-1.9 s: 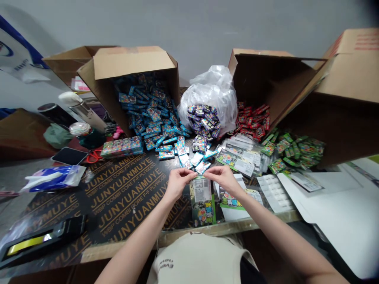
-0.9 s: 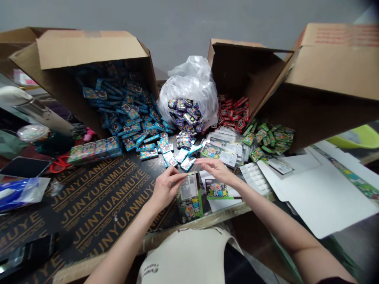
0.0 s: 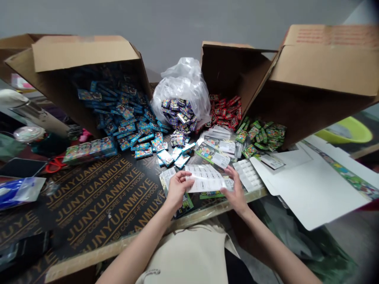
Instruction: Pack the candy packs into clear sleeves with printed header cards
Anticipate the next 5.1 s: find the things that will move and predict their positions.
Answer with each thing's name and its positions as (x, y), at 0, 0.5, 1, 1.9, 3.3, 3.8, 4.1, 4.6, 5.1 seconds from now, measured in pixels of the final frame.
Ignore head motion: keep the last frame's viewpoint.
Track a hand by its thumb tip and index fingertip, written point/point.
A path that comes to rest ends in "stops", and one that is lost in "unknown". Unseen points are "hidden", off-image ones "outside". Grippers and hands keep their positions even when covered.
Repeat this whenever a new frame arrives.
white sticker sheet: (205, 178) (212, 179) (214, 175) (193, 183) (202, 183) (201, 181) stops
left hand: (196, 181)/(191, 175) (207, 190)/(203, 175) (201, 176)/(202, 174) (181, 173)/(178, 176) (196, 174)/(197, 177) (194, 174)/(196, 177) (194, 174)/(196, 177) (199, 174)/(198, 175) (198, 174)/(197, 174)
right hand: (218, 189)/(225, 170) (220, 190)/(218, 179) (219, 178)/(219, 177) (219, 177)/(223, 174) (202, 173)/(203, 174) (197, 173)/(198, 174) (200, 176)/(196, 176) (207, 172)/(200, 159) (204, 174)/(196, 166)

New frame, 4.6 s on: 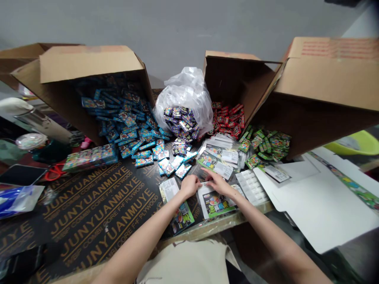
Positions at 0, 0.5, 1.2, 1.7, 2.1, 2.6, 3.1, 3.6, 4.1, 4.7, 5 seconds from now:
clear sleeve with green printed card: (177, 206) (177, 206) (178, 206) (176, 213) (175, 215) (162, 176) (162, 218) (159, 221) (159, 222) (118, 201) (64, 162)
white sticker sheet: (205, 197) (203, 197) (193, 201) stops
left hand: (201, 184)/(200, 186) (200, 185)/(199, 185) (169, 184)/(171, 182) (172, 190)/(173, 189) (177, 191)/(173, 190) (142, 186)/(144, 184) (164, 192)/(166, 188) (159, 194)/(161, 193) (163, 193)/(161, 194) (128, 197)/(131, 188) (91, 164)/(94, 153)
right hand: (209, 183)/(202, 169) (206, 185)/(198, 177) (203, 173)/(207, 156) (174, 186)/(168, 160) (175, 187)/(169, 162) (188, 169)/(197, 156) (173, 193)/(170, 171) (160, 186)/(165, 188) (162, 190)/(165, 192) (180, 168)/(181, 164) (178, 181)/(177, 179)

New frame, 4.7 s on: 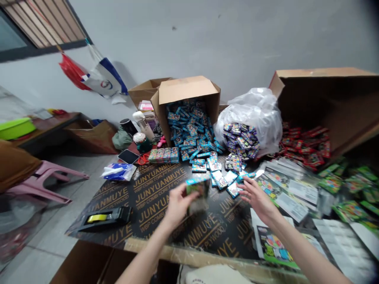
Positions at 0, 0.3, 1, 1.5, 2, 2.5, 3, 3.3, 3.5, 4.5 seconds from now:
clear sleeve with green printed card: (198, 194) (159, 154) (164, 152) stops
clear sleeve with green printed card: (281, 197) (281, 197) (283, 185) (225, 213) (225, 226) (228, 220) (234, 211) (235, 215) (237, 222) (242, 226)
left hand: (198, 193)/(199, 187) (169, 159)/(171, 151) (208, 184)/(206, 174) (228, 198)/(236, 194) (234, 214)/(238, 202) (222, 199)/(220, 208) (233, 220)/(232, 208) (224, 190)/(229, 191) (228, 194)/(230, 192) (231, 208)/(231, 211)
right hand: (244, 183)/(241, 179) (238, 196)/(235, 193) (277, 189)/(271, 178) (235, 196)/(233, 184) (235, 218)/(228, 199) (231, 194)/(228, 194) (237, 198)/(235, 188) (247, 191)/(237, 191) (244, 195)/(239, 195) (251, 214)/(245, 200)

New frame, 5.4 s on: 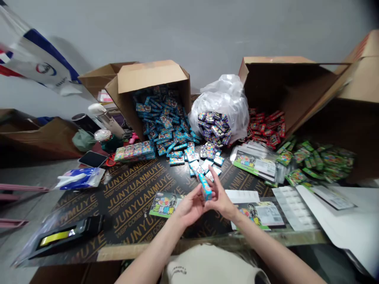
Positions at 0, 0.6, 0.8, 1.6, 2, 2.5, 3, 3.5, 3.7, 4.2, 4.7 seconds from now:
clear sleeve with green printed card: (169, 206) (176, 206) (180, 213) (177, 205) (180, 206) (179, 201) (176, 197) (171, 195) (171, 195) (176, 196) (182, 192)
blue candy pack: (205, 186) (208, 198) (207, 195) (205, 206) (206, 200) (204, 202) hidden hidden hidden hidden hidden
purple candy pack: hidden hidden hidden hidden hidden hidden (210, 176) (195, 177) (199, 182) (207, 186) (205, 186)
left hand: (200, 184)/(207, 188) (181, 219)/(187, 190) (188, 226)/(189, 189) (186, 215)/(186, 185) (187, 218)/(186, 186) (189, 213)/(186, 184) (186, 205)/(179, 179) (191, 177)/(193, 176) (197, 181)/(196, 176) (187, 207)/(186, 179) (190, 200)/(187, 175)
right hand: (209, 202)/(214, 166) (211, 210)/(207, 187) (211, 206)/(207, 186) (211, 219)/(202, 193) (211, 211)/(205, 187) (207, 213)/(201, 189) (205, 179)/(208, 164) (203, 187)/(192, 182) (202, 196)/(200, 177) (209, 194)/(206, 175) (205, 202)/(207, 176)

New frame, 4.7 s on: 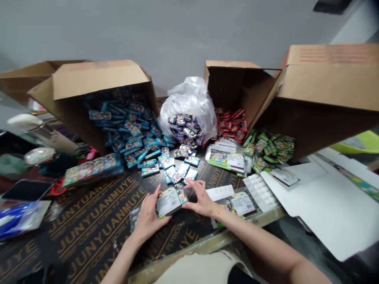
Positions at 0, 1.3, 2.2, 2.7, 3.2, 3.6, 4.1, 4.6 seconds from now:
clear sleeve with green printed card: (157, 208) (156, 214) (163, 212) (166, 210) (159, 217) (159, 217) (165, 211) (176, 207)
green candy pack: hidden hidden hidden (262, 163) (198, 189) (183, 209) (191, 202) (176, 183)
left hand: (168, 214)/(161, 187) (186, 196)/(186, 192) (170, 220)/(167, 190) (173, 213)/(172, 190) (195, 195)/(185, 179) (184, 195)/(175, 183) (172, 223)/(168, 191) (178, 204)/(174, 197)
right hand: (183, 211)/(183, 183) (196, 182)/(189, 176) (190, 216)/(188, 185) (254, 170)/(262, 152) (201, 203)/(198, 176) (191, 223)/(184, 191) (197, 213)/(189, 188) (187, 184)/(184, 176)

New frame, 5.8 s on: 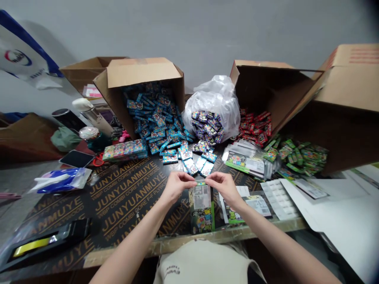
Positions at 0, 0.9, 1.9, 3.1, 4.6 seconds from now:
clear sleeve with green printed card: (202, 206) (205, 206) (203, 210) (195, 199) (192, 209)
left hand: (198, 184)/(195, 182) (201, 186)/(206, 184) (202, 187)/(199, 189) (190, 188)/(193, 182) (190, 197)/(189, 190)
right hand: (207, 181)/(206, 180) (231, 187)/(231, 189) (198, 183)/(202, 182) (234, 183)/(233, 179) (195, 177)/(193, 168)

